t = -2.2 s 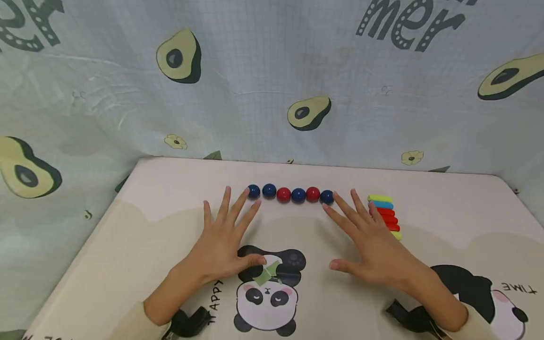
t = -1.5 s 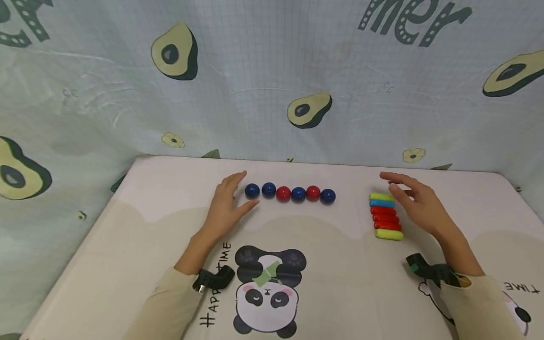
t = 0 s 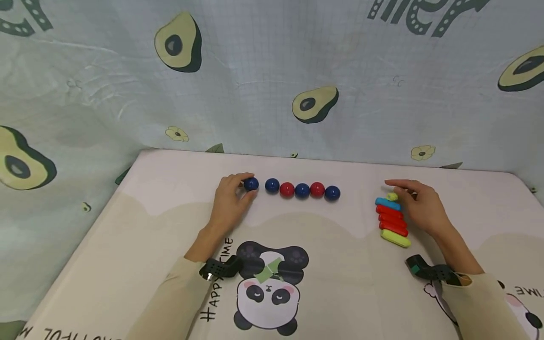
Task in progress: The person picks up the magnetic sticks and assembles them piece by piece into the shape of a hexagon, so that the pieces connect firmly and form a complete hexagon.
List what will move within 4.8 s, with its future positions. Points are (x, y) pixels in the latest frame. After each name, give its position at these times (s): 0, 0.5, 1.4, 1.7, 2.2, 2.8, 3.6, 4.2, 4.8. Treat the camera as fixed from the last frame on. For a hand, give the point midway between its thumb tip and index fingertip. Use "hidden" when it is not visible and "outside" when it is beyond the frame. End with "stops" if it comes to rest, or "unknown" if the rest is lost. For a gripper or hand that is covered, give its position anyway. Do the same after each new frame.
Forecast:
blue magnetic ball: (251, 184) (252, 185) (269, 210) (282, 219) (282, 222) (274, 234) (271, 234) stops
yellow magnetic stick: (393, 196) (387, 190) (336, 201) (315, 202) (303, 217) (291, 221) (287, 220) stops
left hand: (251, 185) (252, 185) (272, 208) (284, 217) (285, 222) stops
right hand: (389, 185) (385, 190) (331, 202) (311, 204) (300, 215) (294, 214) (331, 188) (326, 192) (321, 188)

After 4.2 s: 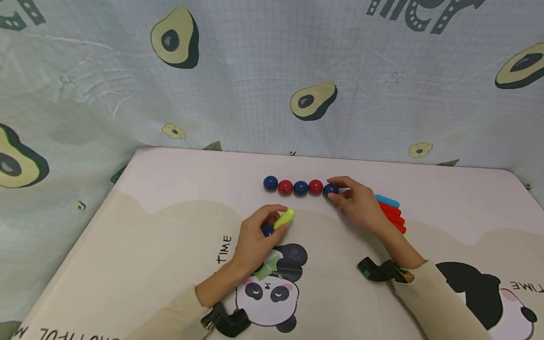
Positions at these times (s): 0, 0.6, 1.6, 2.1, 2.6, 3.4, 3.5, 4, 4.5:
blue magnetic ball: (269, 230) (269, 231) (269, 231) (272, 255) (269, 255) stops
yellow magnetic stick: (285, 219) (285, 220) (284, 221) (282, 231) (278, 235) stops
blue magnetic ball: (331, 191) (326, 187) (300, 205) (292, 212) (286, 212) stops
light blue magnetic stick: (388, 201) (388, 201) (388, 201) (388, 201) (388, 201) (388, 201) (388, 201) (385, 199) (376, 196)
right hand: (325, 189) (320, 186) (294, 206) (288, 212) (306, 193) (384, 190) (388, 191) (386, 198) (374, 195)

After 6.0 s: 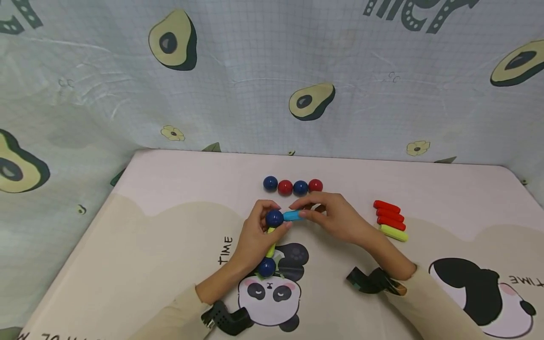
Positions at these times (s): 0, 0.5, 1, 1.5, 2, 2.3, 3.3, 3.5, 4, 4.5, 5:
blue magnetic ball: (267, 267) (267, 267) (266, 268) (266, 268) (266, 269) (267, 269) (269, 269) (268, 270) (277, 277) (274, 290) (279, 300)
yellow magnetic stick: (270, 245) (269, 245) (266, 247) (267, 248) (266, 249) (266, 249) (267, 250) (267, 250) (273, 255) (271, 265) (272, 273)
blue magnetic ball: (274, 218) (269, 217) (265, 218) (263, 220) (262, 220) (262, 220) (262, 221) (263, 221) (265, 226) (268, 231) (268, 250)
light blue magnetic stick: (293, 215) (290, 211) (287, 210) (285, 211) (284, 210) (282, 209) (282, 210) (283, 210) (285, 215) (286, 224) (282, 236)
red magnetic ball: (315, 186) (315, 186) (315, 187) (317, 192) (321, 191) (312, 193) (303, 201) (303, 201) (302, 202) (305, 212) (297, 215)
right hand: (292, 212) (313, 182) (312, 187) (312, 190) (314, 190) (307, 194) (297, 202) (297, 202) (297, 203) (297, 212) (294, 216)

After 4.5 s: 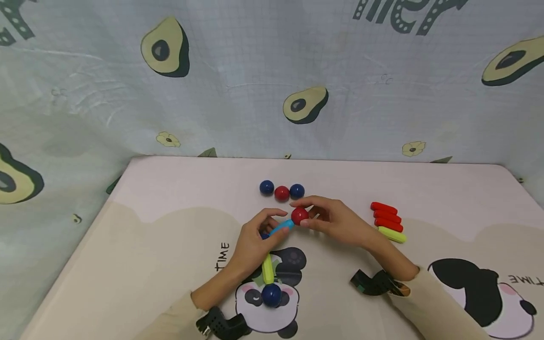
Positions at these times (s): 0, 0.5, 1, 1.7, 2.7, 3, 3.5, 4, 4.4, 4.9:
blue magnetic ball: (271, 295) (276, 305) (288, 310) (307, 305) stops
yellow magnetic stick: (268, 269) (268, 277) (277, 284) (289, 283) stops
blue magnetic ball: (264, 235) (264, 255) (268, 262) (273, 264) stops
light blue magnetic stick: (281, 228) (278, 240) (278, 246) stops
red magnetic ball: (300, 215) (292, 219) (291, 220) (287, 218) stops
red magnetic stick: (384, 208) (384, 208) (384, 208) hidden (384, 206) (385, 204) (361, 199) (326, 214) (315, 217) (306, 215)
right hand: (293, 215) (289, 220) (318, 210) (359, 196) (385, 206) (384, 205) (362, 200) (325, 213) (313, 216) (304, 214)

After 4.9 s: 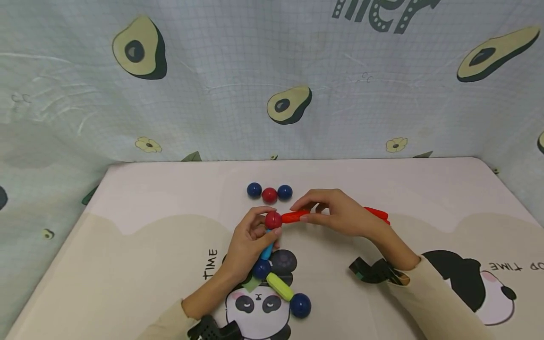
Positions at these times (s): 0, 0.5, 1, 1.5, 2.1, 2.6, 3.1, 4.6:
blue magnetic ball: (300, 305) (304, 302) (305, 301) (304, 302) (305, 302) (304, 303) (311, 309) (314, 300)
yellow magnetic stick: (280, 286) (280, 292) (280, 292) (280, 291) (280, 292) (279, 292) (286, 301) (288, 300)
blue magnetic ball: (262, 269) (257, 281) (257, 282) (256, 281) (256, 281) (256, 281) (261, 292) (262, 298)
light blue magnetic stick: (267, 249) (258, 258) (257, 258) (257, 258) (257, 258) (257, 258) (259, 265) (254, 272)
red magnetic ball: (273, 221) (257, 228) (256, 229) (255, 229) (254, 229) (255, 229) (255, 234) (253, 250)
red magnetic stick: (294, 216) (276, 218) (276, 219) (276, 219) (276, 219) (276, 219) (275, 226) (264, 230)
blue magnetic ball: (285, 193) (285, 193) (285, 193) (289, 194) (302, 203) (298, 209) (295, 214) (279, 216)
right hand: (292, 215) (277, 213) (279, 192) (283, 194) (298, 202) (294, 210) (291, 214) (370, 204)

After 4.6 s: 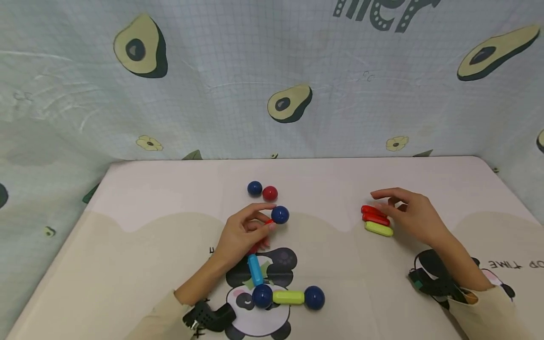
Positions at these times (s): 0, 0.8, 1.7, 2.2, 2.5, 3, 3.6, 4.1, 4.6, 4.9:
blue magnetic ball: (314, 297) (314, 298) (315, 296) (313, 296) (314, 296) (314, 297) (311, 283) (308, 279) stops
blue magnetic ball: (263, 296) (262, 296) (262, 296) (262, 295) (262, 295) (262, 295) (262, 297) (263, 307) stops
light blue magnetic stick: (255, 270) (255, 269) (255, 269) (255, 269) (254, 269) (254, 269) (249, 275) (245, 286) stops
red magnetic ball: (253, 248) (253, 249) (254, 249) (253, 248) (253, 248) (253, 249) (237, 255) (228, 269) stops
red magnetic stick: (265, 229) (265, 227) (265, 227) (264, 227) (264, 227) (263, 227) (248, 239) (237, 250) stops
blue magnetic ball: (280, 214) (278, 214) (279, 213) (278, 213) (279, 213) (278, 213) (262, 215) (247, 221) stops
red magnetic stick: (374, 212) (373, 210) (342, 205) (313, 214) (307, 214) (298, 213) (282, 212) (266, 216) stops
left hand: (271, 217) (269, 215) (270, 216) (269, 215) (270, 215) (269, 215) (261, 214) stops
right hand: (370, 203) (375, 210) (344, 207) (315, 214) (308, 214) (299, 213) (283, 210) (269, 211) (273, 192) (267, 193)

